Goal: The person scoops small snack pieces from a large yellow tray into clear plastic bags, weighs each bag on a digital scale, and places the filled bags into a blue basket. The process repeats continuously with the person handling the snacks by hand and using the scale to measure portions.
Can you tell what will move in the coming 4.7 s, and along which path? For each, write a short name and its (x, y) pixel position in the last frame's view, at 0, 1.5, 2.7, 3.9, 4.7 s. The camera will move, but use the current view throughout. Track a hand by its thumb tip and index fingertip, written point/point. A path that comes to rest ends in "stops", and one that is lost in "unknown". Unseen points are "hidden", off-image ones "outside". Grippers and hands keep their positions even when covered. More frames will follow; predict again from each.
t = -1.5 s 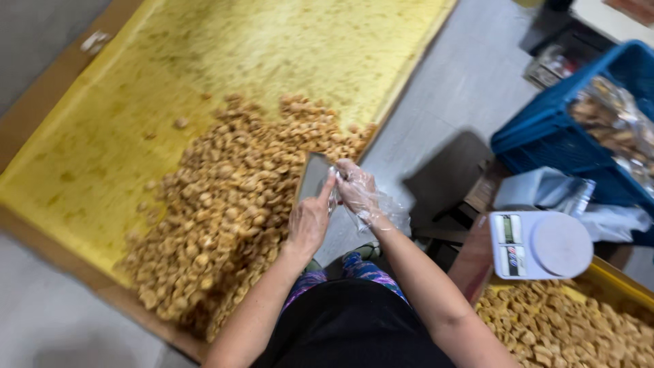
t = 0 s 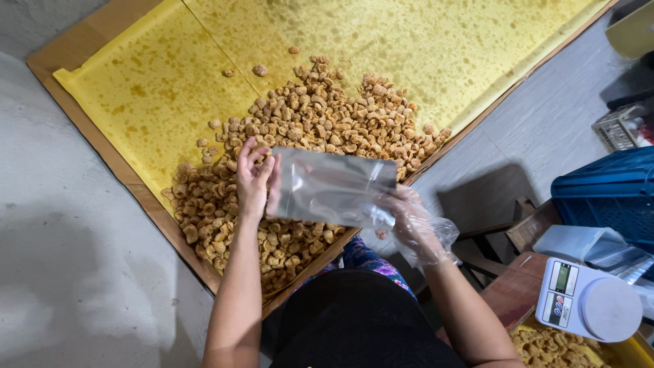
clear silver-backed plastic pouch: (332, 188) (318, 136) (209, 148) (280, 121) (272, 121)
left hand: (271, 162)/(263, 146) (312, 144)/(311, 140) (202, 165)/(190, 140) (295, 137)/(258, 110) (277, 132)/(261, 111)
right hand: (378, 198)/(370, 200) (320, 130)/(316, 123) (289, 167)/(264, 149) (267, 78)/(262, 62) (320, 68)/(331, 64)

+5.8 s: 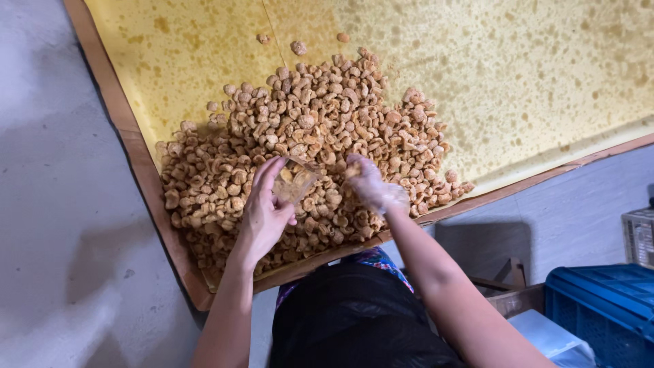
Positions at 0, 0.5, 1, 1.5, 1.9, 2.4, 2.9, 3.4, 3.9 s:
clear silver-backed plastic pouch: (296, 182) (347, 171) (342, 172) (295, 203) (267, 202) (253, 200) (288, 183) (345, 159) (346, 161)
left hand: (290, 207)/(283, 159) (353, 195)/(326, 149) (347, 185)/(334, 153) (289, 218)/(291, 174) (255, 222)/(254, 184) (245, 223)/(243, 186) (286, 208)/(278, 162) (350, 181)/(329, 140) (334, 178)/(336, 148)
right hand: (346, 182)/(341, 161) (372, 154)/(371, 135) (394, 129)/(375, 119) (356, 164)/(365, 158) (313, 181)/(328, 144) (313, 194)/(314, 165) (338, 160)/(337, 153) (373, 139)/(373, 117) (371, 144)/(380, 136)

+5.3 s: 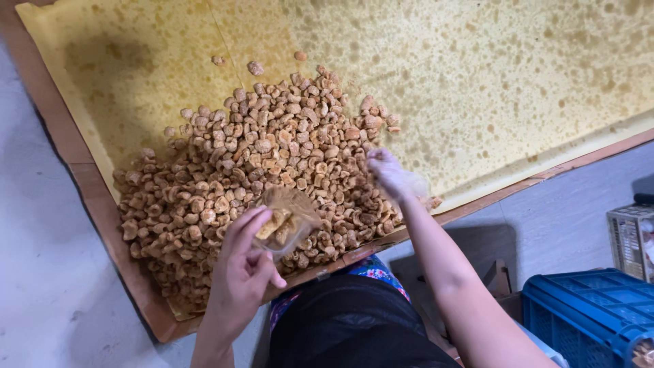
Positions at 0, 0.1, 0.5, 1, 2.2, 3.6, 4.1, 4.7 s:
clear silver-backed plastic pouch: (283, 222) (287, 219) (302, 199) (283, 204) (248, 211) (409, 283) outside outside
left hand: (268, 255)/(268, 211) (280, 250)/(279, 205) (297, 216)/(293, 179) (272, 215)/(271, 182) (239, 238)/(238, 197) (386, 278)/(416, 259) outside outside
right hand: (363, 163)/(364, 158) (367, 161)/(370, 153) (309, 179)/(316, 158) (360, 167)/(363, 161) (362, 148)/(364, 141) (483, 338)/(491, 331) outside outside

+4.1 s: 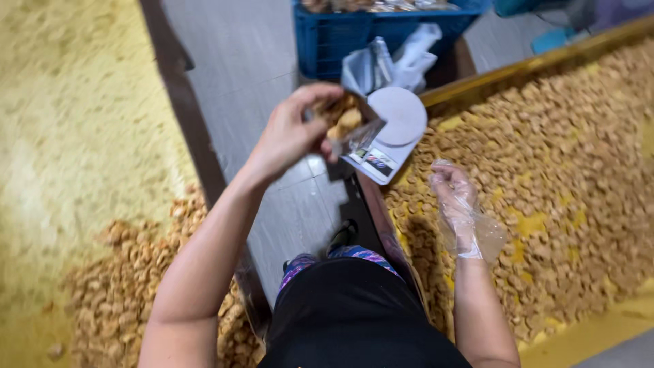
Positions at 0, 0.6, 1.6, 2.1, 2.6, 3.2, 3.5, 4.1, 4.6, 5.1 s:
clear silver-backed plastic pouch: (347, 123) (450, 75) (454, 85) (450, 89) (468, 52) (441, 86) (432, 106) (446, 95) (432, 160) (425, 170)
left hand: (323, 126)/(338, 96) (446, 51)/(456, 36) (457, 82)/(446, 65) (455, 90)/(457, 79) outside (444, 53)/(459, 40) (440, 81)/(456, 71) (463, 75)/(469, 56) (430, 117)/(415, 114) (437, 123)/(447, 117)
right hand: (433, 176)/(434, 166) (468, 185)/(471, 176) (466, 181)/(468, 172) (448, 179)/(448, 171) (464, 122)/(445, 108) (458, 135)/(447, 108) (453, 136)/(433, 116) (452, 137)/(432, 122) (472, 128)/(455, 110) (458, 119)/(443, 108)

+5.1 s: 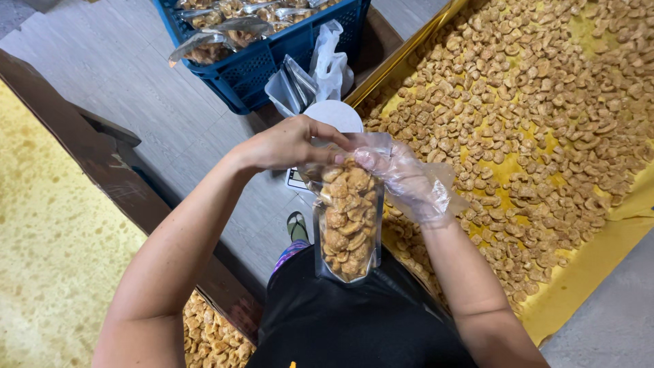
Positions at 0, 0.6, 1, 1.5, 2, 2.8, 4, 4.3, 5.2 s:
clear silver-backed plastic pouch: (348, 210) (346, 214) (350, 210) (356, 215) (353, 223) (348, 214) (288, 65) stops
clear silver-backed plastic pouch: hidden hidden hidden hidden hidden hidden hidden (299, 125) (261, 137)
left hand: (342, 160)/(352, 148) (347, 159)/(338, 155) (342, 153)/(343, 144) (336, 163)/(329, 162) (335, 174)/(326, 174) (334, 160)/(346, 158) (308, 104)/(294, 84) (311, 131)/(292, 126) (258, 145)/(259, 153)
right hand: (358, 152)/(346, 139) (358, 156)/(357, 146) (371, 156)/(361, 144) (380, 158)/(374, 162) (372, 160)/(368, 168) (370, 141)/(357, 148) (396, 148)/(388, 148) (390, 147)/(382, 150) (344, 145)/(337, 145)

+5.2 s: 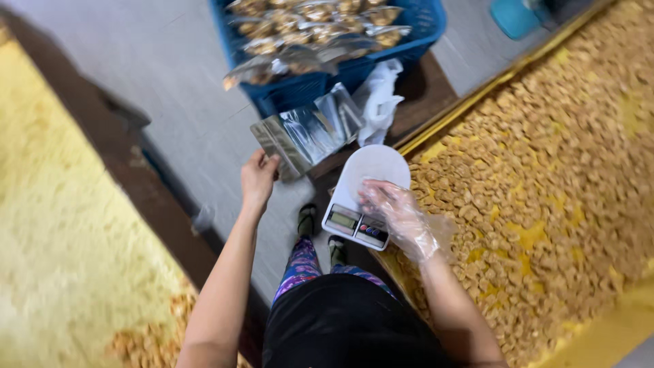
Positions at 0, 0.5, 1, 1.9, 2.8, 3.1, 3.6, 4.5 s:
clear silver-backed plastic pouch: (281, 148) (205, 327) outside outside outside outside outside outside
left hand: (276, 157)/(276, 164) (235, 325)/(232, 332) outside outside outside outside outside outside
right hand: (370, 191)/(361, 184) (212, 325)/(232, 331) outside outside outside outside outside outside

